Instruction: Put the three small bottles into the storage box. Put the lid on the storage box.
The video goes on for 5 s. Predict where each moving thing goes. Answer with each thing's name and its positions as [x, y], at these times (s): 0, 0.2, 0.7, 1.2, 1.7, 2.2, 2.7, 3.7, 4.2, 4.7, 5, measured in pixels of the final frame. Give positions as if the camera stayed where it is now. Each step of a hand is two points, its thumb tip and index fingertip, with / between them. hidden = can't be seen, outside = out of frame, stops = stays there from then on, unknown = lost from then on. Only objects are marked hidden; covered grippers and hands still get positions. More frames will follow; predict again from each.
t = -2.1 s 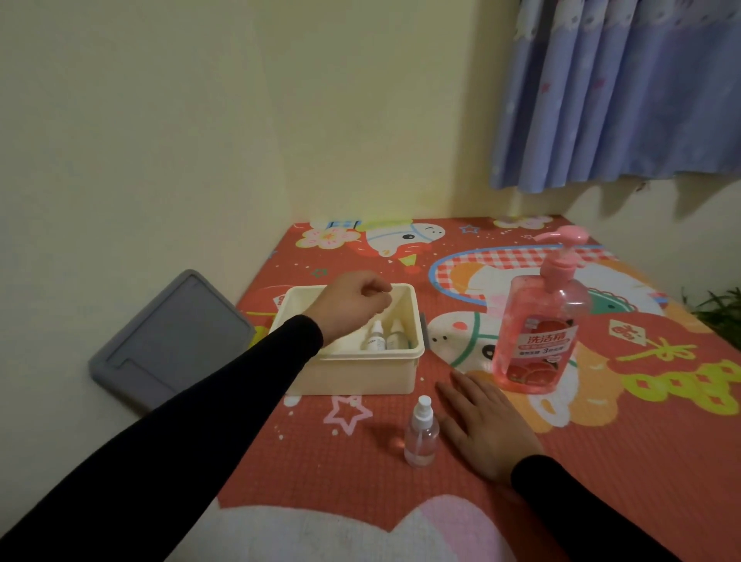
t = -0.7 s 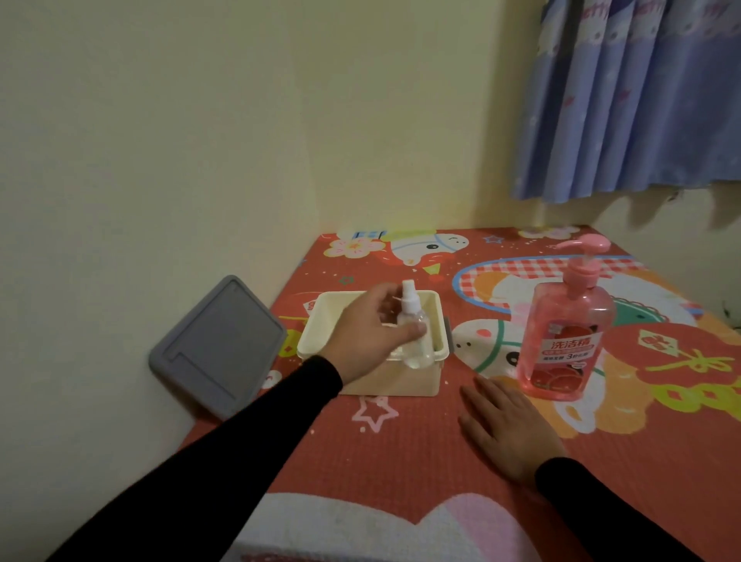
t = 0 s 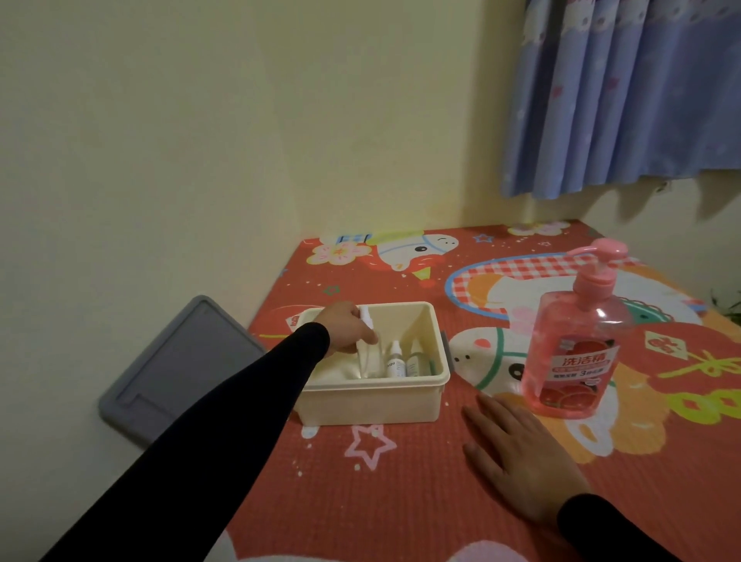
small clear spray bottle: [369, 348] [371, 354] [372, 364] [372, 366] [373, 364] [375, 362] [375, 362] [375, 362] [375, 362] [375, 362] hidden
gray plastic lid: [185, 373] [185, 373] [185, 373] [185, 373] [185, 373] [185, 373] [185, 373] [194, 377] [205, 310] [331, 306] [361, 319]
left hand: [376, 341]/[363, 326] [375, 348]/[369, 338] [378, 356]/[372, 352] [372, 351]/[367, 352] [371, 347]/[365, 347] [373, 321]/[365, 325] [269, 348]/[271, 348] [186, 440]/[182, 440] [178, 370]/[183, 359] [246, 329]/[255, 313] [277, 323]/[294, 315]
right hand: [474, 441]/[463, 394] [474, 441]/[462, 393] [475, 441]/[463, 392] [472, 439]/[461, 391] [474, 443]/[462, 393] [476, 444]/[464, 395] [467, 439]/[466, 399] [466, 444]/[466, 403] [482, 455]/[465, 401] [476, 405]/[470, 403] [468, 326]/[452, 322]

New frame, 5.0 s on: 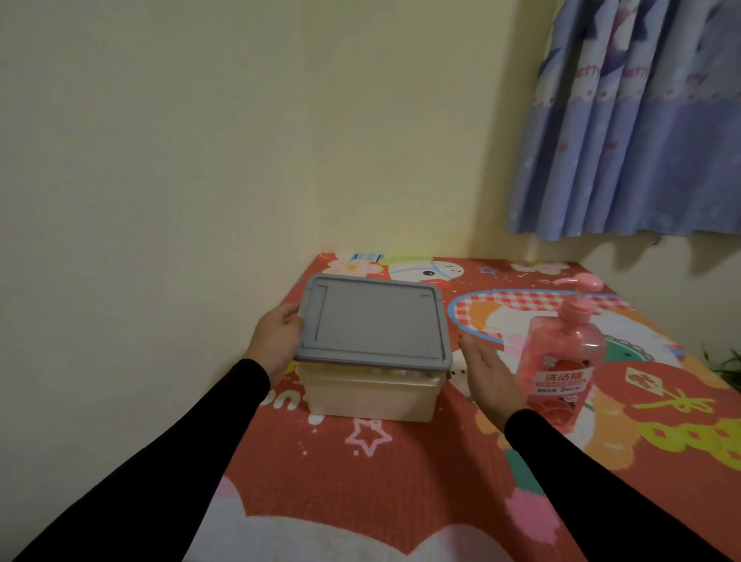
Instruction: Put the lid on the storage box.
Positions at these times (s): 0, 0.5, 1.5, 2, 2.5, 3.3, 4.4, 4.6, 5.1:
gray plastic lid: [373, 322] [378, 331] [377, 346] [376, 347] [373, 347] [375, 346] [373, 344] [375, 339] [379, 320]
cream storage box: [372, 377] [372, 377] [372, 377] [372, 377] [372, 377] [372, 377] [371, 378] [374, 372] [378, 351]
left hand: [302, 316]/[318, 311] [308, 327]/[320, 323] [346, 341]/[334, 320] [349, 343]/[336, 322] [330, 333]/[321, 351] [328, 329]/[310, 345] [332, 398]/[318, 330] [333, 391]/[318, 324] [342, 366]/[328, 309]
right hand: [466, 334]/[452, 332] [445, 324]/[435, 319] [409, 349]/[416, 325] [404, 348]/[415, 333] [421, 349]/[434, 372] [426, 346]/[434, 365] [403, 407]/[436, 342] [403, 400]/[434, 337] [406, 372]/[435, 321]

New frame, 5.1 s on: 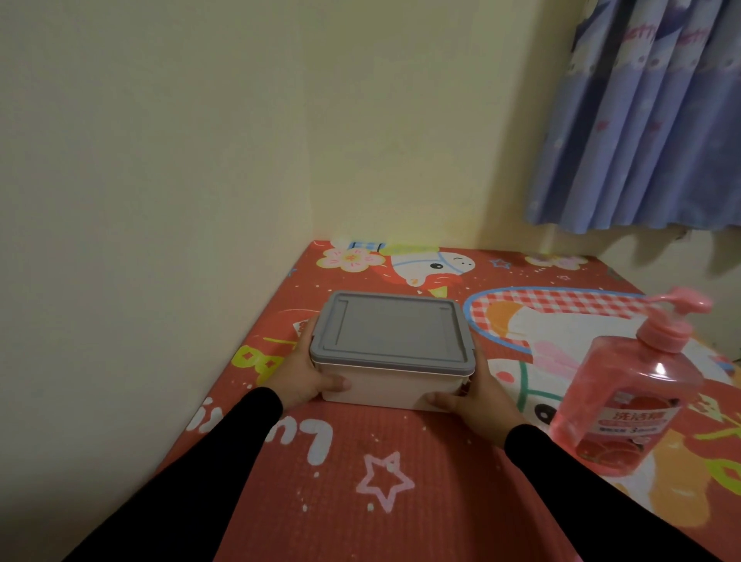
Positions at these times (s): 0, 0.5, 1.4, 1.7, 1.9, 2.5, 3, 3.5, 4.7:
gray plastic lid: [394, 331] [393, 315] stops
cream storage box: [393, 370] [391, 350] stops
pink dish soap pump bottle: [628, 395] [628, 395] [628, 395] [628, 395] [628, 395] [628, 395] [628, 396] [560, 357] [508, 320]
left hand: [348, 388]/[329, 315] [350, 367]/[330, 301] [346, 372]/[331, 336] [358, 410]/[341, 377] [366, 433]/[344, 397] [373, 446]/[357, 408] stops
right hand: [427, 397]/[460, 332] [424, 375]/[455, 313] [436, 389]/[464, 346] [461, 421]/[485, 374] [475, 445]/[490, 392] [577, 452]/[605, 463] [557, 433]/[653, 409] [513, 391]/[573, 376] [468, 353]/[518, 344]

